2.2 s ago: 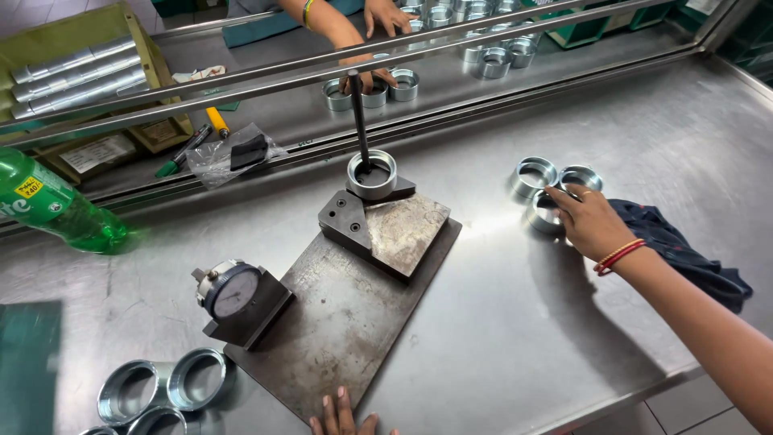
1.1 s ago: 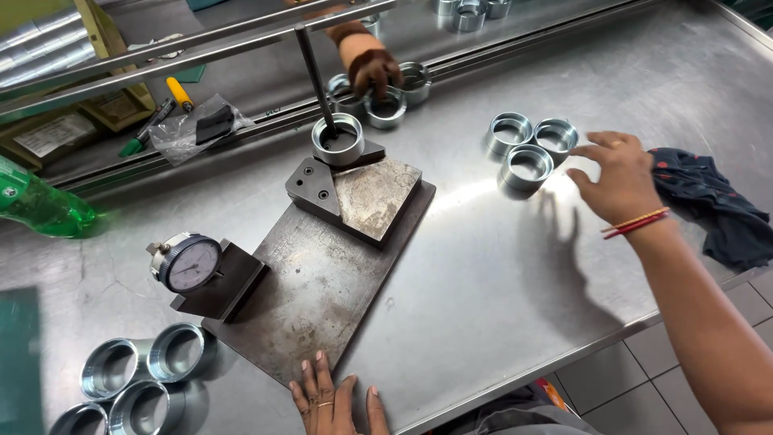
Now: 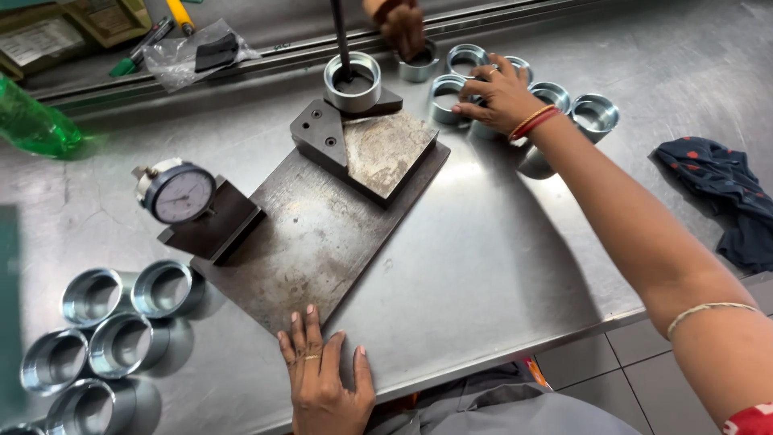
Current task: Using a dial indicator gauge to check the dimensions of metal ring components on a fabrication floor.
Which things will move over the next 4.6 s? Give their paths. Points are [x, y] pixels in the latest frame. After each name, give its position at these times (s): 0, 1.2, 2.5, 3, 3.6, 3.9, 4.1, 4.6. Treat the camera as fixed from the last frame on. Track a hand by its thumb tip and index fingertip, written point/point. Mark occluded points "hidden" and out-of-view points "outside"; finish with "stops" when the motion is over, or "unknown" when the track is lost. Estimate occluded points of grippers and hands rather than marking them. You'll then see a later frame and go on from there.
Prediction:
shiny metal ring: [451, 97] [383, 328] [205, 239] [207, 233] [215, 227] [217, 226] [220, 226] [199, 390]
shiny metal ring: [513, 73] [545, 111] stops
shiny metal ring: [489, 117] [535, 148] stops
shiny metal ring: [82, 411] [82, 411] [82, 411] [82, 411] [82, 411] [82, 411] [82, 411] [62, 412]
left hand: [357, 350]/[340, 336] [380, 368]/[357, 318] [198, 266]/[147, 250] [206, 250]/[148, 235] [209, 242]/[159, 235] [214, 239]/[163, 235] [217, 241]/[159, 235] [147, 368]/[101, 340]
right hand: [456, 114]/[464, 104] [406, 361]/[389, 334] [240, 236]/[244, 231] [246, 222]/[244, 216] [252, 217]/[249, 212] [249, 215]/[246, 206] [255, 214]/[251, 205] [210, 361]/[213, 353]

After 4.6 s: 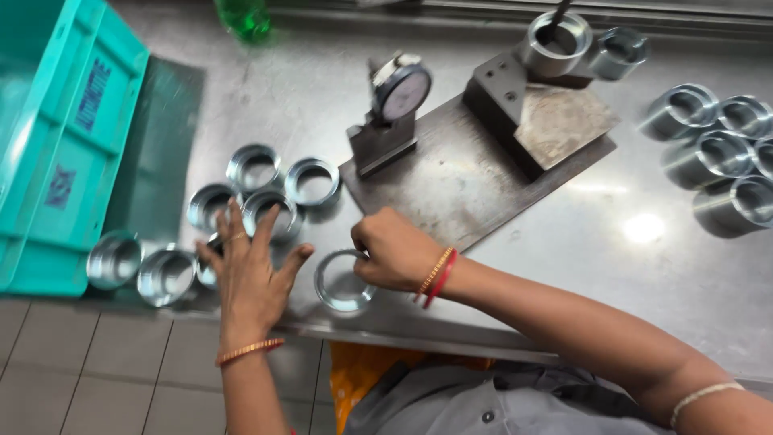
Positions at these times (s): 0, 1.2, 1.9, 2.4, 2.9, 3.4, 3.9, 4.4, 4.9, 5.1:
shiny metal ring: [740, 205] [766, 222] [499, 240] [385, 178] [387, 167] [400, 159] [403, 155] [358, 285] [305, 260] [305, 260]
shiny metal ring: [345, 280] [284, 225] [276, 213] stops
shiny metal ring: [219, 260] [209, 213] [217, 199] stops
shiny metal ring: [168, 277] [168, 277] [168, 277] [168, 277] [168, 277] [168, 277] [168, 277] [174, 287] [173, 246] [172, 230]
shiny metal ring: [115, 261] [115, 261] [115, 261] [115, 261] [115, 261] [115, 261] [115, 261] [130, 262] [148, 207] [149, 189]
left hand: [310, 245]/[272, 210] [286, 205]/[278, 188] [476, 286]/[474, 231] [375, 210]/[357, 179] [379, 195]/[354, 158] [398, 179]/[357, 138] [403, 174]/[355, 138] [256, 216]/[183, 215] [298, 220]/[233, 166] [282, 199]/[239, 157]
right hand: [362, 258]/[363, 253] [722, 251]/[755, 227] [525, 256]/[509, 229] [409, 177]/[405, 165] [407, 168]/[407, 161] [423, 159]/[416, 151] [425, 152]/[424, 143] [370, 263]/[374, 256] [325, 241]/[327, 225] [407, 240]/[406, 226]

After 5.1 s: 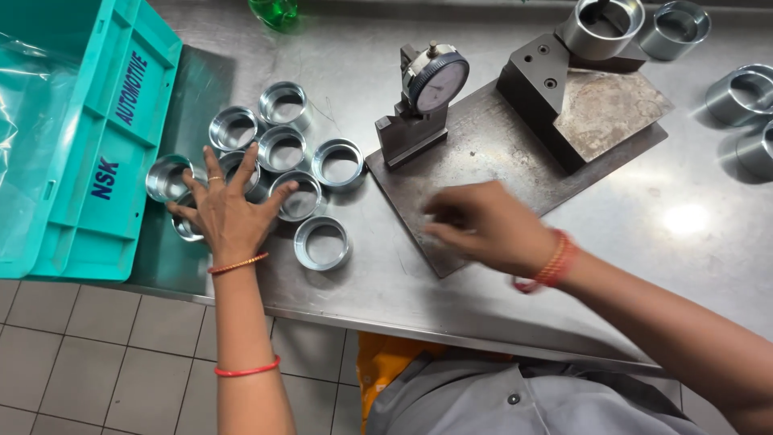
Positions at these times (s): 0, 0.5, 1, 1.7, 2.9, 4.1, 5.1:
shiny metal ring: [321, 243] [321, 243] [321, 243] [321, 243] [321, 243] [321, 243] [250, 229]
shiny metal ring: [295, 196] [285, 185] [270, 168] stops
shiny metal ring: [757, 150] [757, 150] outside [702, 223] [396, 160] [416, 146] [345, 267]
shiny metal ring: [337, 164] [337, 164] [337, 164] [337, 164] [337, 164] [337, 164] [307, 207]
shiny metal ring: [239, 174] [242, 173] [221, 167] stops
shiny metal ring: [193, 220] [183, 209] [179, 200] stops
shiny metal ring: [170, 179] [179, 156] stops
left hand: [300, 188]/[257, 146] [279, 170]/[252, 138] [340, 211]/[309, 174] [311, 230]/[294, 211] [392, 193]/[375, 160] [420, 164]/[381, 139] [333, 257]/[335, 216]
right hand: [428, 230]/[427, 215] [750, 195]/[765, 179] [729, 182]/[754, 165] [717, 230]/[728, 195] [423, 158]/[430, 158] [442, 145]/[443, 138] [369, 253]/[379, 243]

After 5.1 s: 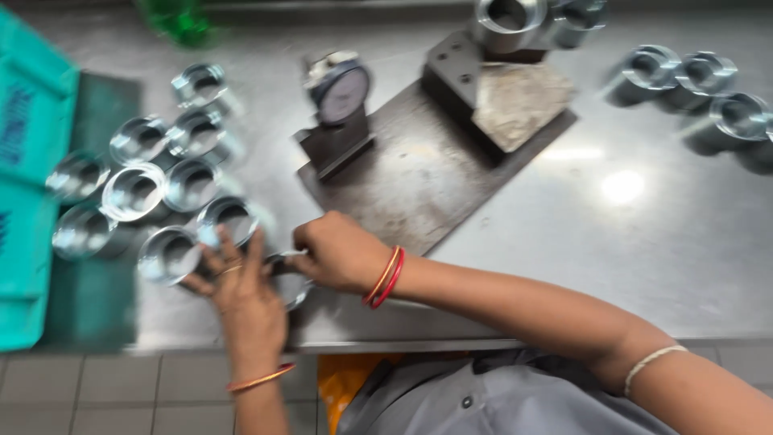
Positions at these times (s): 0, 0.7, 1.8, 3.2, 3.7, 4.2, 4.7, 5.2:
shiny metal ring: [169, 255] [147, 236] stops
shiny metal ring: [644, 74] [637, 112] [322, 169] [340, 149] [341, 146] [353, 144] [335, 283] [252, 285]
shiny metal ring: [287, 280] [251, 273] [251, 273] [251, 273] [251, 273] [251, 273] [213, 279] [200, 283]
shiny metal ring: [228, 224] [234, 223] [212, 228] stops
left hand: [265, 272]/[260, 229] [254, 259]/[262, 224] [314, 198]/[293, 164] [341, 158]/[299, 146] [343, 156]/[303, 147] [352, 163]/[266, 136] [258, 271]/[255, 236] [253, 273]/[250, 244]
right hand: [298, 263]/[308, 252] [602, 143]/[621, 112] [355, 163]/[345, 152] [357, 151]/[356, 153] [363, 144]/[363, 134] [378, 134]/[371, 121] [336, 265]/[335, 257] [477, 172]/[470, 159]

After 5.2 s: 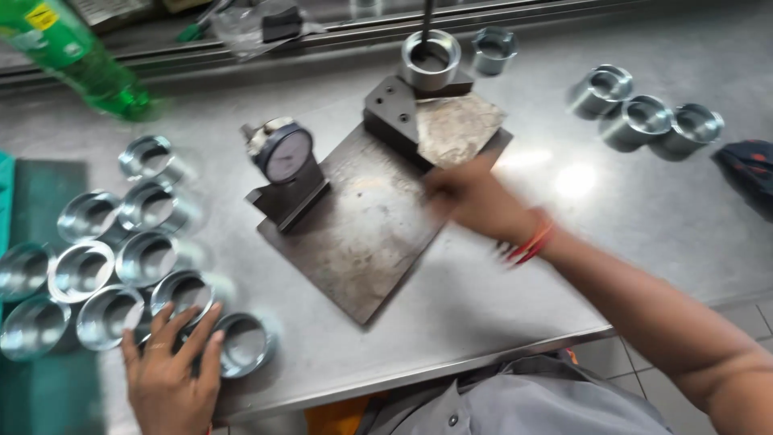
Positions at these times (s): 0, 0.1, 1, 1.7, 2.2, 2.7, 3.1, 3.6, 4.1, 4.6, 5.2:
shiny metal ring: [640, 122] [640, 122] [640, 122] [640, 122] [640, 122] [640, 122] [640, 122] [640, 122] [640, 122] [640, 122] [558, 92]
shiny metal ring: [691, 129] [691, 129] [691, 129] [691, 129] [691, 129] [691, 129] [691, 129] [691, 129] [691, 129] [691, 129] [588, 56]
shiny metal ring: [240, 344] [240, 344] [240, 344] [240, 344] [240, 344] [240, 344] [240, 344] [240, 344] [206, 346] [182, 366] [180, 372]
shiny metal ring: [604, 91] [604, 91] [407, 249] [281, 216] [292, 206] [298, 200] [299, 199] [327, 218] [288, 336] [263, 335] [259, 337]
shiny metal ring: [169, 356] [164, 359] [148, 366] [148, 366] [148, 366] [148, 366] [148, 366] [148, 366] [111, 380] stops
left hand: [224, 337]/[219, 308] [217, 337]/[214, 312] [388, 289]/[370, 236] [272, 248]/[244, 224] [290, 231]/[241, 205] [296, 221]/[248, 203] [296, 218]/[252, 206] [268, 267]/[211, 257] [210, 338]/[186, 321] [218, 337]/[194, 329] [256, 327]/[234, 330]
right hand: [435, 203]/[426, 190] [545, 115]/[542, 110] [425, 274]/[407, 247] [308, 211]/[304, 203] [315, 203]/[308, 193] [316, 202]/[312, 196] [322, 199]/[318, 193] [345, 206]/[348, 203] [290, 323]/[308, 310] [579, 115]/[584, 110] [548, 78]/[540, 45]

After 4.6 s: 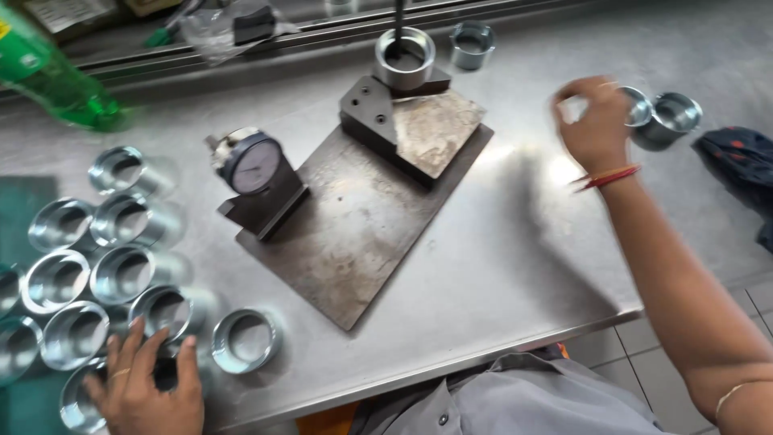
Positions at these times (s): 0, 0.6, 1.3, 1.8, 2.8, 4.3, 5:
shiny metal ring: [628, 109] [535, 81] [576, 151] [547, 228] stops
shiny metal ring: [672, 117] [562, 44] [606, 119] [575, 172] stops
shiny metal ring: [163, 375] [160, 382] [156, 390] stops
shiny metal ring: [471, 45] [471, 45] [544, 127] [459, 251] [252, 234] [273, 210] [295, 231]
left hand: [197, 344]/[172, 337] [237, 332]/[214, 336] [263, 334]/[244, 326] [400, 311]/[394, 274] [254, 261]/[222, 237] [270, 234]/[226, 219] [254, 275]/[187, 262]
right hand: [555, 104]/[560, 98] [524, 67]/[516, 34] [547, 155]/[555, 138] [475, 277]/[467, 265] [285, 223]/[280, 214] [298, 209]/[300, 208] [313, 202]/[315, 197]

